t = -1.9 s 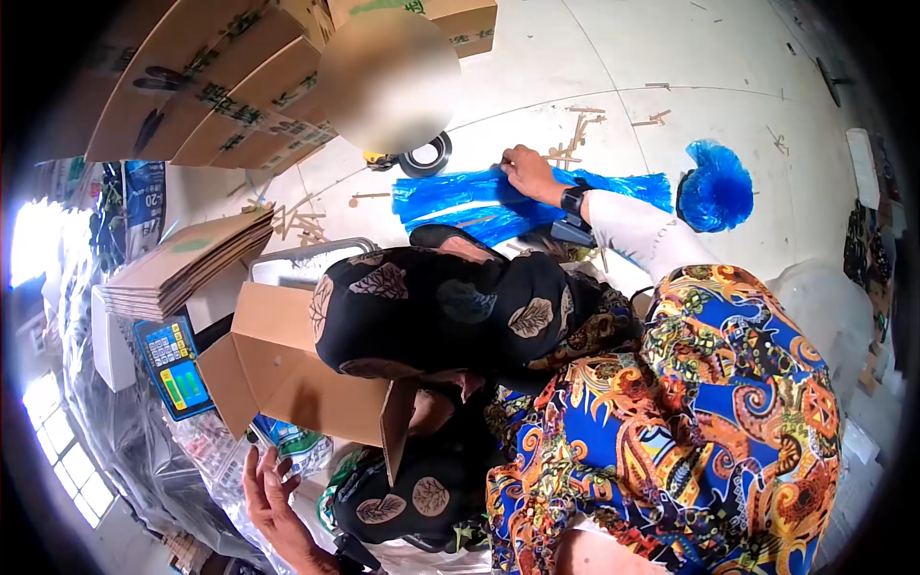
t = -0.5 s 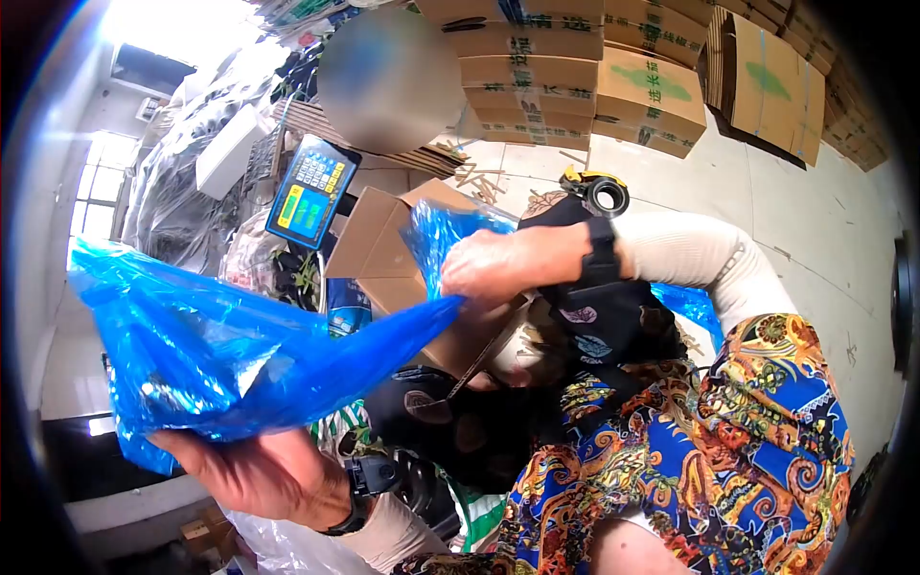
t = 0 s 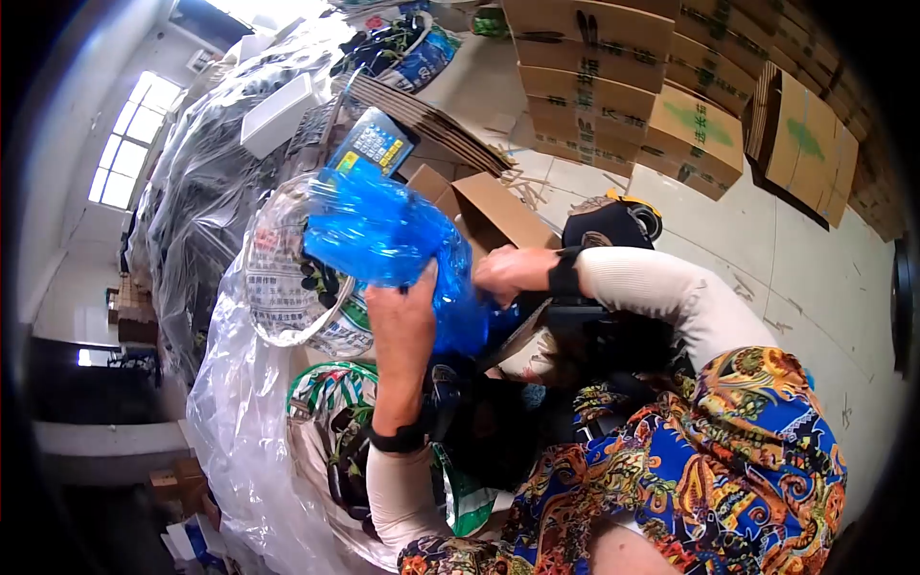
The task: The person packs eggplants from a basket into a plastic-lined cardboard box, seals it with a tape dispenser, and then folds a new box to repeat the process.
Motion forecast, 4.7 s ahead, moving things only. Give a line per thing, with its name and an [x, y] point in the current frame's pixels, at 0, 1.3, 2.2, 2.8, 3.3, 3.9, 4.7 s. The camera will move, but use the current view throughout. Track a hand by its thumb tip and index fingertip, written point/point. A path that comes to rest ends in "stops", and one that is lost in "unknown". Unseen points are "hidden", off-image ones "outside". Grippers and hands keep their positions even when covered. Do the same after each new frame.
blue plastic liner bag: [395, 244] [570, 295] [531, 293] [555, 337] [511, 334] [498, 299] [481, 256]
left hand: [435, 267]/[428, 252] [493, 342]/[497, 311] [438, 315]/[446, 299] [403, 303]/[402, 291] [327, 318]/[320, 309] [316, 280]/[314, 266] [402, 286]/[401, 283]
right hand: [494, 297]/[486, 290] [685, 323]/[686, 317] [606, 228]/[594, 215] [716, 229]/[715, 220] [556, 228]/[557, 225] [490, 161]/[504, 169] [476, 148]/[482, 147]

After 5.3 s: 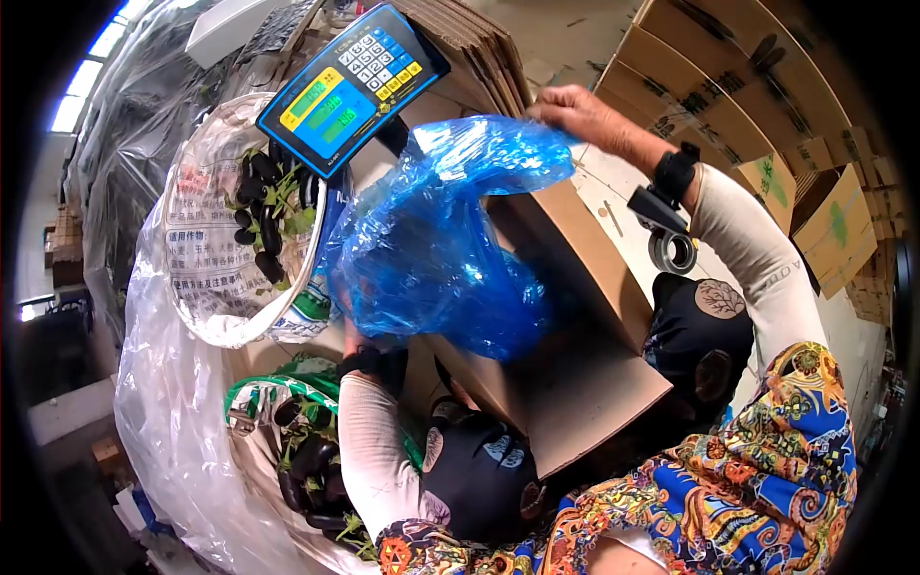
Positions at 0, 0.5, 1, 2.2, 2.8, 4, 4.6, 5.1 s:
blue plastic liner bag: [438, 244] [436, 229] [431, 235] [450, 286] [518, 325] [499, 277] [515, 287] [517, 291]
open cardboard box: [539, 323] [539, 323] [539, 323] [539, 323] [539, 323] [512, 305] [523, 305] [524, 308]
left hand: [372, 263]/[368, 256] [369, 264]/[364, 257] [292, 260]/[326, 229] [422, 395]/[429, 384] [444, 448]/[452, 439] [417, 356]/[424, 349] [435, 353]/[441, 345] [438, 359]/[443, 347]
right hand: [530, 115]/[537, 125] [537, 115]/[532, 108] [587, 138]/[585, 134] [611, 296]/[615, 294] [676, 405]/[678, 397] [605, 228]/[602, 233] [601, 209]/[593, 207] [552, 181]/[553, 182]

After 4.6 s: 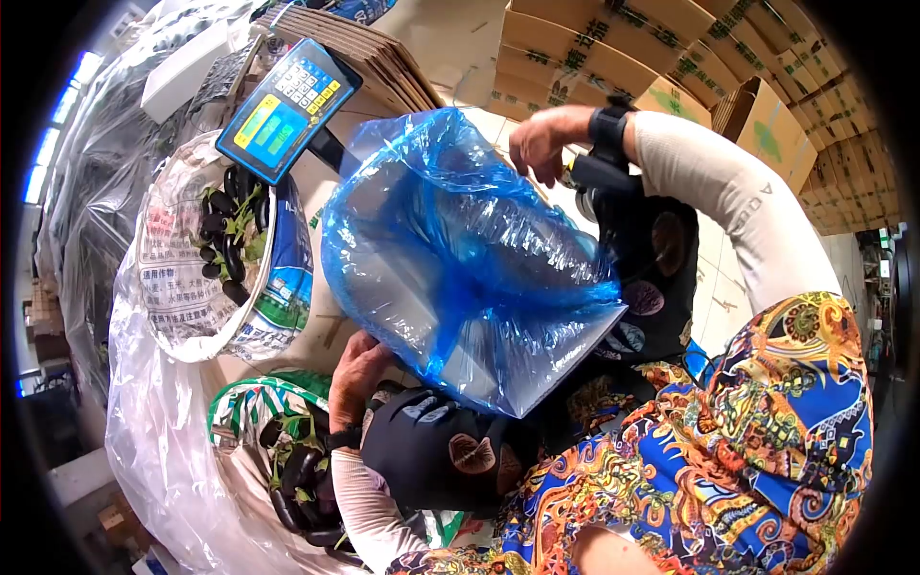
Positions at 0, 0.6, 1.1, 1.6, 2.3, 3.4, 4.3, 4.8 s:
blue plastic liner bag: [460, 266] [454, 264] [465, 270] [466, 284] [443, 260] [418, 229] [432, 226] [422, 239]
open cardboard box: [467, 280] [461, 277] [472, 277] [475, 298] [398, 275] stops
green-rimmed sack basket: [287, 467] [287, 467] [287, 467] [287, 467] [287, 467] [321, 500] [336, 480] [336, 480]
purple eggplant: hidden hidden hidden hidden hidden [315, 499] [308, 434] [306, 486]
left hand: [391, 343]/[397, 336] [392, 347]/[397, 336] [316, 306]/[331, 295] [326, 270]/[330, 258] [332, 258]/[332, 252] [408, 481]/[397, 473] [309, 440]/[319, 427] [312, 505]/[313, 477]
right hand: [531, 173]/[525, 175] [465, 149]/[468, 152] [482, 123]/[482, 135] [507, 105]/[513, 99] [505, 177]/[502, 172] [458, 287]/[439, 281] [445, 265]/[438, 263] [448, 239]/[433, 249]

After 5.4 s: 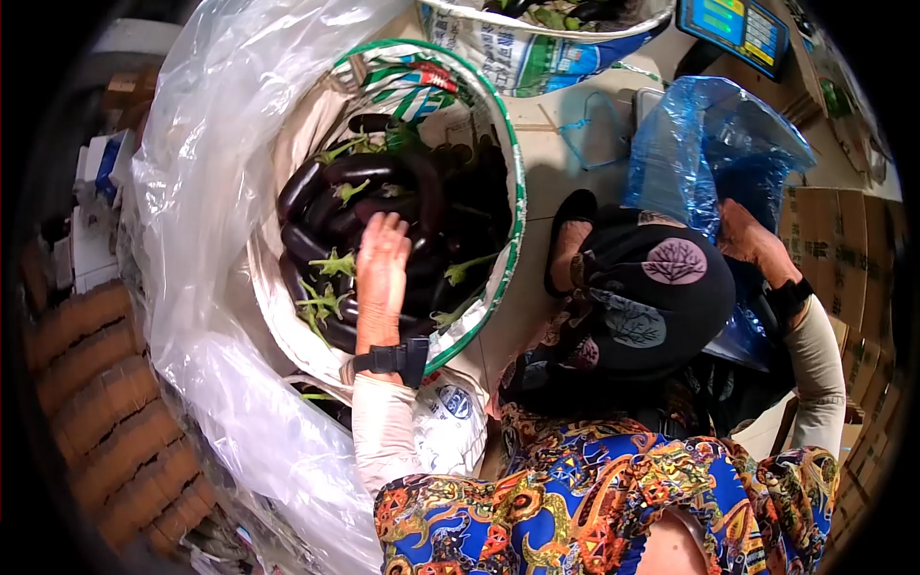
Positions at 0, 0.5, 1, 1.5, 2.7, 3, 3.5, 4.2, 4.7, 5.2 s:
purple eggplant: [424, 190] [394, 207] stops
purple eggplant: [378, 316] [378, 316] [377, 310] [375, 303] [416, 218] [426, 183] stops
purple eggplant: [341, 335] [341, 335] [341, 335] hidden hidden hidden [357, 327] [861, 205] [763, 216] hidden
left hand: [387, 237]/[384, 214] [476, 358]/[479, 329] [436, 341]/[428, 311] [360, 277]/[383, 269] [384, 229]/[392, 216] [386, 318]/[393, 299] [387, 337]/[376, 310] [773, 207]/[758, 139] [475, 155]/[478, 149] [331, 268]/[335, 263]
right hand: [716, 236]/[716, 227] [704, 248]/[700, 234] [707, 252]/[709, 240] [715, 235]/[709, 223] [705, 240]/[704, 234] [705, 236]/[703, 227] [711, 234]/[709, 225] [796, 190]/[756, 145] [730, 200]/[720, 204] [674, 206]/[677, 204]

